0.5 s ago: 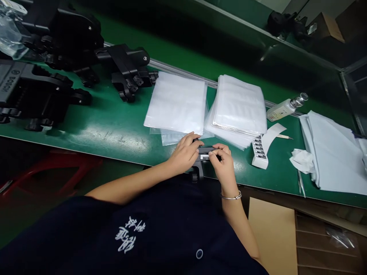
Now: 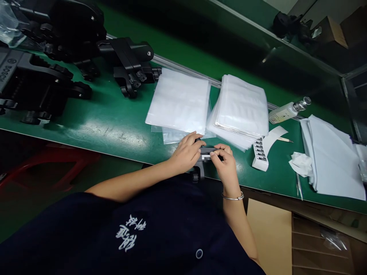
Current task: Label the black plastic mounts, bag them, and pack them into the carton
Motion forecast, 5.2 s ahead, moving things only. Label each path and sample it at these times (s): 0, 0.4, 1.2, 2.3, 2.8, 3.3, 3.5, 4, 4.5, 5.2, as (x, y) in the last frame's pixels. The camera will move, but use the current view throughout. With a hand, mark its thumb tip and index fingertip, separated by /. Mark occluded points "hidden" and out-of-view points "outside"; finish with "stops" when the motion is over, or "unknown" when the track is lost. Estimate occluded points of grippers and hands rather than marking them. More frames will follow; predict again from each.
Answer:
black plastic mount: (202, 155) (201, 156) (208, 153) (247, 163) (245, 172) (243, 183) (214, 174) (212, 170) (208, 158) (207, 148)
small barcode label: (206, 157) (205, 156) (208, 158) hidden hidden hidden (219, 171) (216, 170) (208, 158) hidden
clear plastic bag: hidden hidden hidden (179, 136) (182, 134) (197, 143) (192, 137) (192, 138) (198, 129) (202, 152)
left hand: (198, 150)/(205, 146) (198, 163)/(202, 162) (185, 125)/(188, 120) (164, 128)/(167, 123) (166, 119)/(162, 120) (191, 152)/(189, 158) (190, 152)/(190, 155) (185, 150)/(183, 154) (192, 162)/(190, 163) (257, 198)/(248, 198)
right hand: (212, 153)/(211, 159) (211, 154)/(210, 160) (221, 166)/(211, 162) (260, 175)/(253, 164) unknown

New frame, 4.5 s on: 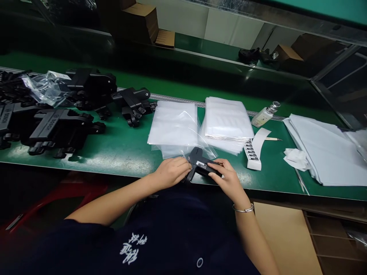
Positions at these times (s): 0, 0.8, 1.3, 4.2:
black plastic mount: (202, 164) (200, 156) (200, 175) hidden
black plastic mount: (56, 128) (56, 128) (56, 128) (145, 146)
clear plastic bag: (189, 141) (192, 157) (214, 191) hidden
left hand: (186, 168)/(186, 171) (240, 184)/(235, 188) (206, 172)/(216, 163) (152, 148)/(160, 140)

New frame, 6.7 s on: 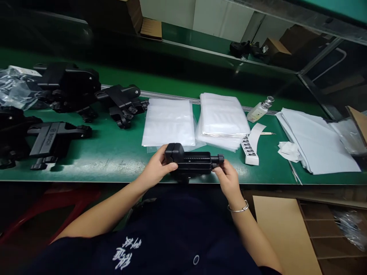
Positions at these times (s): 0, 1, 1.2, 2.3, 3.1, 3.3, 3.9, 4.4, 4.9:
black plastic mount: (190, 162) (193, 154) (193, 155) (205, 165) (191, 164) (181, 168) (178, 155) (182, 155) (182, 155)
white strip of labels: (251, 144) (251, 144) (251, 144) (251, 144) (251, 144) (251, 144) (253, 146) (249, 153) (250, 150)
left hand: (179, 163)/(176, 147) (184, 156)/(181, 143) (180, 150)/(180, 141) (196, 158)/(202, 142) (177, 146)/(189, 153) (181, 141)/(194, 149) (178, 140)/(173, 140) (245, 166)/(247, 155) (252, 167)/(252, 163)
right hand: (214, 167)/(212, 163) (215, 156)/(213, 155) (214, 157)/(212, 153) (222, 161)/(211, 155) (203, 169)/(209, 160) (186, 178)/(191, 164) (261, 156)/(259, 155) (251, 167)/(252, 163) (254, 171)/(251, 170)

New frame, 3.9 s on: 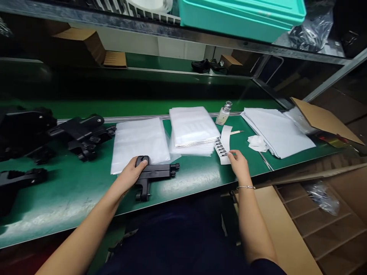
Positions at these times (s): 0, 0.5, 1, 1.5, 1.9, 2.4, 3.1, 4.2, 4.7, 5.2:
black plastic mount: (153, 173) (154, 172) (154, 172) (154, 172) (165, 178) stops
white strip of labels: (223, 146) (220, 154) (221, 151) (223, 157) stops
small barcode label: hidden (217, 164) (223, 166) (228, 166) (169, 176) stops
left hand: (147, 159)/(145, 159) (215, 167)/(217, 156) (223, 166)/(224, 162) (149, 165)/(156, 157) (160, 174)/(167, 165) (161, 174)/(167, 165) (158, 185)/(164, 180) (159, 187)/(163, 179) stops
right hand: (230, 153)/(230, 153) (222, 166)/(223, 162) (226, 170)/(225, 169) (231, 163)/(229, 167) (173, 170)/(176, 175) stops

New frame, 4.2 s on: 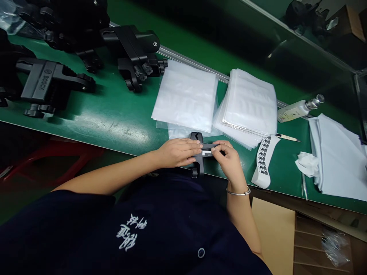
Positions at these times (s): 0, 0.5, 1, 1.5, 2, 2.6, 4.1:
black plastic mount: (202, 151) (201, 152) (203, 151) (201, 151) (201, 151) (205, 152) (253, 161)
small barcode label: (207, 154) (206, 154) (210, 154) (207, 153) (206, 153) (210, 154) (252, 166)
left hand: (196, 159)/(202, 153) (195, 158)/(202, 154) (195, 160)/(202, 151) (194, 160)/(202, 151) (194, 159)/(202, 152) (199, 155)/(205, 155) (181, 108)/(180, 109)
right hand: (212, 149)/(213, 155) (211, 150)/(213, 156) (214, 149)/(215, 156) (212, 149)/(213, 156) (211, 149)/(212, 155) (214, 159)/(214, 143) (255, 178)/(266, 169)

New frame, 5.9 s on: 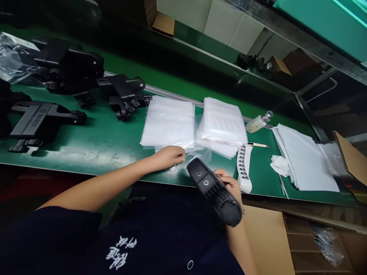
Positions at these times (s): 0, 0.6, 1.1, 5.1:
black plastic mount: (214, 191) (207, 162) (203, 176) hidden
black plastic mount: (7, 107) (7, 107) (7, 107) (89, 133)
small barcode label: hidden (213, 162) (201, 180) hidden
clear plastic bag: (192, 153) (183, 146) (170, 187) hidden
left hand: (183, 158)/(180, 162) (187, 164)/(186, 166) (199, 153)/(197, 158) (108, 137)/(121, 131)
right hand: (222, 186)/(209, 180) (214, 174)/(215, 166) (210, 190)/(207, 182) (187, 171)/(188, 153)

